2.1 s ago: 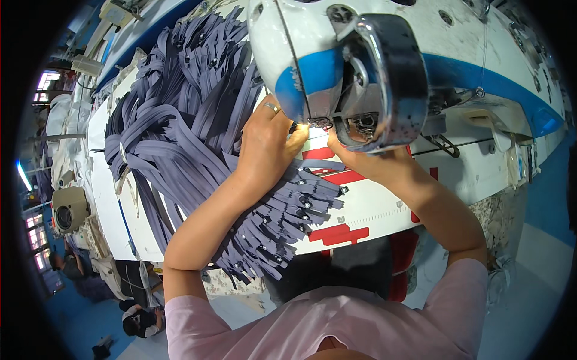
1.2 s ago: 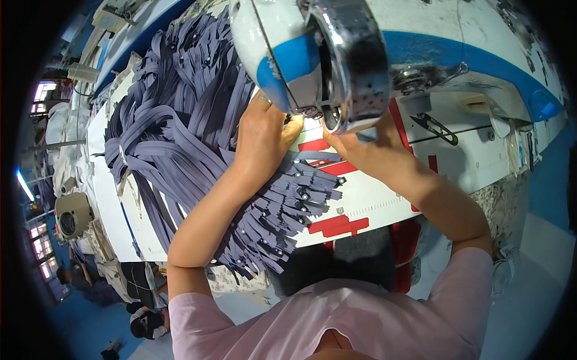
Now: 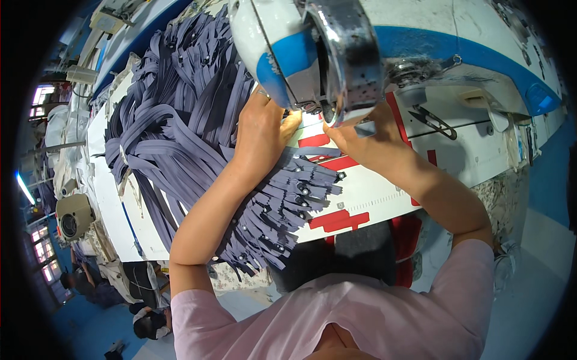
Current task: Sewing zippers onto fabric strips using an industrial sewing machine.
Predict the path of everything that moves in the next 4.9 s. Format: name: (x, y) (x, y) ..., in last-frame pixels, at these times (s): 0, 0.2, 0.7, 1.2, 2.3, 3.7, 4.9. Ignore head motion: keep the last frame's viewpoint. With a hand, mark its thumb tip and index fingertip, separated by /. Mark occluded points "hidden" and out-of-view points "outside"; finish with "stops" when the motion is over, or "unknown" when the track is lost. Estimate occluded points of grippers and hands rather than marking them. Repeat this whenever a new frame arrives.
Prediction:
gray-purple zipper: (287, 114) (289, 117) (246, 79) hidden hidden hidden hidden
gray-purple zipper: (307, 151) (307, 151) (292, 149) (308, 135) (320, 128) (307, 115) (307, 113)
left hand: (295, 118)/(289, 103) (294, 120)/(289, 105) (238, 88)/(246, 71) (304, 142)/(300, 132) (315, 137)/(310, 130) (297, 116)/(285, 113) (293, 115)/(288, 103)
right hand: (340, 121)/(330, 106) (340, 120)/(330, 105) (326, 151)/(329, 134) (332, 138)/(328, 127) (342, 128)/(346, 123) (340, 120)/(332, 108) (339, 122)/(338, 112)

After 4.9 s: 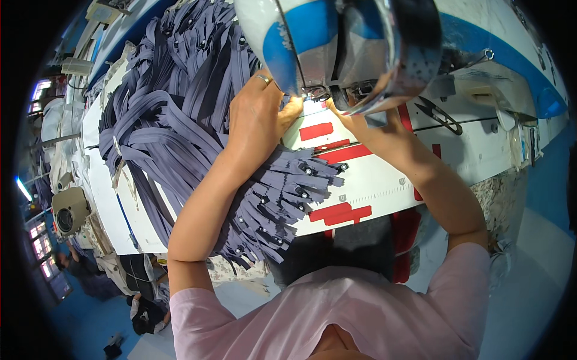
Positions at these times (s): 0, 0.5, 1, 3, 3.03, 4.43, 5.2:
gray-purple zipper: (308, 101) (309, 100) (308, 97) (258, 105) (258, 105) (258, 105) (282, 83)
gray-purple zipper: hidden hidden hidden (283, 154) (283, 155) (292, 127) (305, 120)
left hand: (294, 102)/(289, 90) (295, 104)/(290, 93) (295, 102)/(289, 89) (243, 120)/(246, 110) (242, 134)/(246, 122) (269, 130)/(265, 120) (291, 113)/(292, 100)
right hand: (342, 112)/(341, 101) (339, 113)/(337, 102) (338, 109)/(335, 97) (311, 157)/(315, 152) (312, 157)/(315, 152) (342, 111)/(333, 107) (326, 128)/(322, 120)

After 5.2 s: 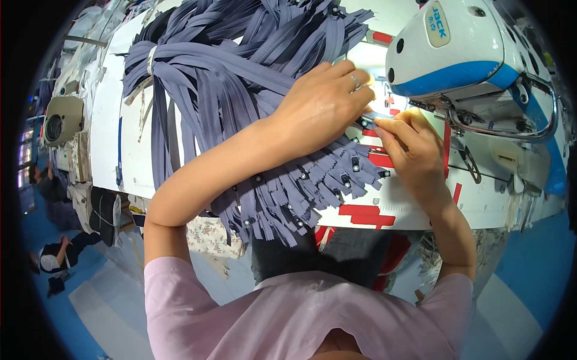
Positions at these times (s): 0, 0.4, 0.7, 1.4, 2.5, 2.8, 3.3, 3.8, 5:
gray-purple zipper: (371, 76) (365, 54) (367, 53) (367, 52) hidden hidden hidden hidden hidden
gray-purple zipper: (368, 118) (345, 111) (349, 114) (354, 116) (296, 82) (296, 82) (279, 86) (278, 79) (277, 75)
left hand: (360, 106)/(367, 95) (339, 77)/(356, 69) (343, 77)/(364, 63) (349, 85)/(364, 73) (353, 108)/(350, 106) (354, 107)/(352, 106) (361, 113)/(359, 108) (370, 116)/(368, 110) (365, 102)/(359, 89)
right hand: (381, 133)/(381, 124) (382, 134)/(381, 125) (383, 135)/(381, 126) (387, 135)/(383, 125) (537, 178)/(524, 178) (533, 175)/(524, 178) (535, 192)/(524, 194) (396, 130)/(397, 122) (391, 114)/(395, 109)

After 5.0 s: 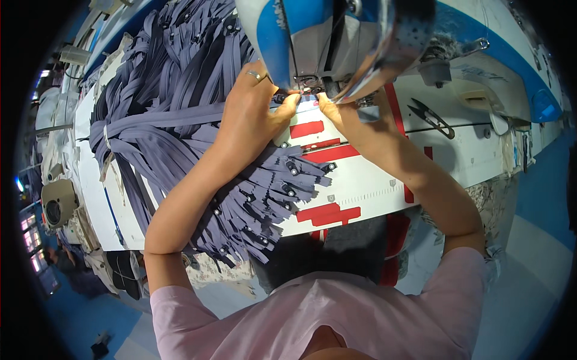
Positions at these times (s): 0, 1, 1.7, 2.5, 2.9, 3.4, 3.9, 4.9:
left hand: (291, 102)/(281, 92) (284, 105)/(285, 83) (283, 103)/(286, 84) (283, 105)/(282, 88) (286, 108)/(286, 88) (284, 105)/(285, 82) (283, 103)/(282, 80) (282, 109)/(281, 85)
right hand: (326, 102)/(329, 94) (329, 110)/(331, 102) (331, 109)/(328, 101) (340, 108)/(335, 103) (339, 107)/(339, 103) (328, 105)/(336, 108) (332, 107)/(342, 113) (336, 107)/(336, 113)

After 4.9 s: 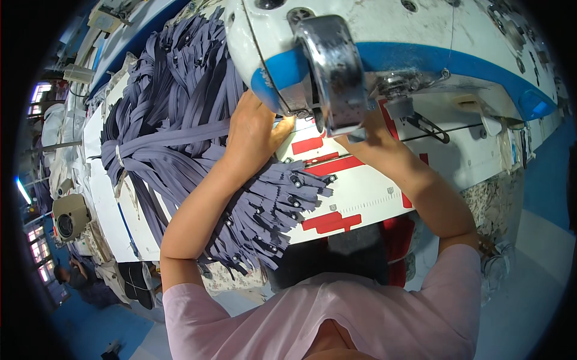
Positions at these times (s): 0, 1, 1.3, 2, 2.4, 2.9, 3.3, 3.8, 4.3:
gray-purple zipper: (206, 131) (180, 131) (184, 133) stops
left hand: (285, 124)/(283, 102) (249, 96)/(239, 109) (253, 96)/(242, 110) (251, 96)/(241, 109) (251, 97)/(240, 110) (253, 96)/(242, 107) stops
right hand: (335, 121)/(336, 126) (522, 137)/(540, 137) (525, 123)/(550, 126) (522, 118)/(550, 116) (523, 119)/(551, 116) (520, 123)/(552, 122) (517, 121)/(550, 118) (518, 122)/(553, 118) (516, 127)/(546, 119)

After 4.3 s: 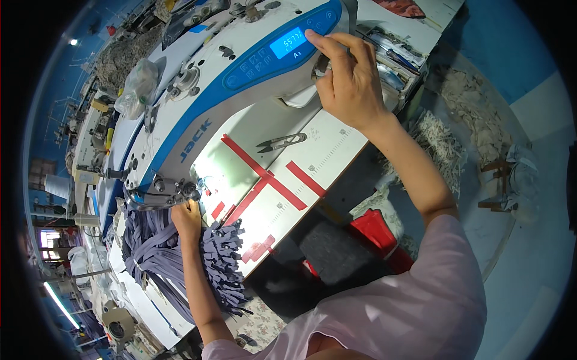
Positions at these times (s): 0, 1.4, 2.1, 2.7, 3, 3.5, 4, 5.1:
gray-purple zipper: (165, 235) (165, 234) (166, 234) (166, 236) (165, 231) (164, 236) (188, 201) hidden
gray-purple zipper: hidden hidden hidden hidden hidden hidden (212, 227) (205, 213)
left hand: (191, 199)/(189, 207) (191, 199)/(189, 208) (192, 198)/(190, 209) (198, 198)/(191, 205) (197, 194)/(191, 194) (198, 195)/(193, 192) (170, 179)/(166, 178) (202, 220)/(194, 215)
right hand: (327, 70)/(313, 35) (327, 68)/(314, 34) (327, 63)/(314, 24) (339, 56)/(328, 17) (344, 83)/(336, 48) (287, 185)/(271, 183) (228, 214)/(223, 210) (230, 237)/(224, 235)

